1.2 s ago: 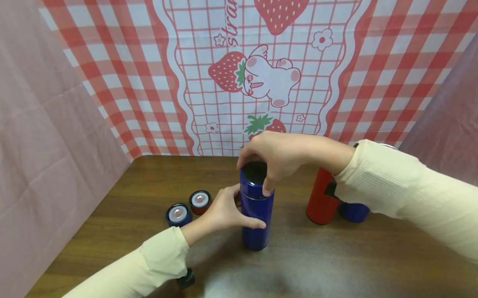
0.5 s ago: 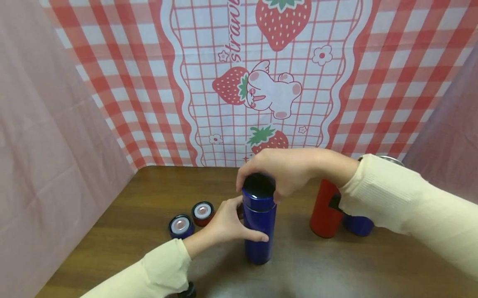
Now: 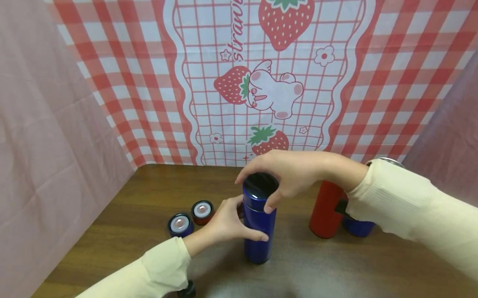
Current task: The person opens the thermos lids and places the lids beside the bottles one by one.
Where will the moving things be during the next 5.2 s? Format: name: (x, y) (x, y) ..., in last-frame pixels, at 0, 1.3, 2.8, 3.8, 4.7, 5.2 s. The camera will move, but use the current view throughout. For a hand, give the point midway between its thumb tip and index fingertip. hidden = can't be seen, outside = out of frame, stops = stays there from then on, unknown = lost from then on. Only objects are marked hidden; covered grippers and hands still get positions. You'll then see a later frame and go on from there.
blue thermos bottle: (259, 234) (258, 234) (258, 234) (258, 233) (257, 228) (242, 200)
blue thermos lid: (260, 190) (260, 190) (260, 191) (260, 191) (286, 167) (290, 189)
left hand: (269, 217) (268, 216) (268, 217) (268, 218) (267, 215) (252, 187)
right hand: (256, 196) (260, 191) (261, 190) (268, 192) (289, 165) (295, 187)

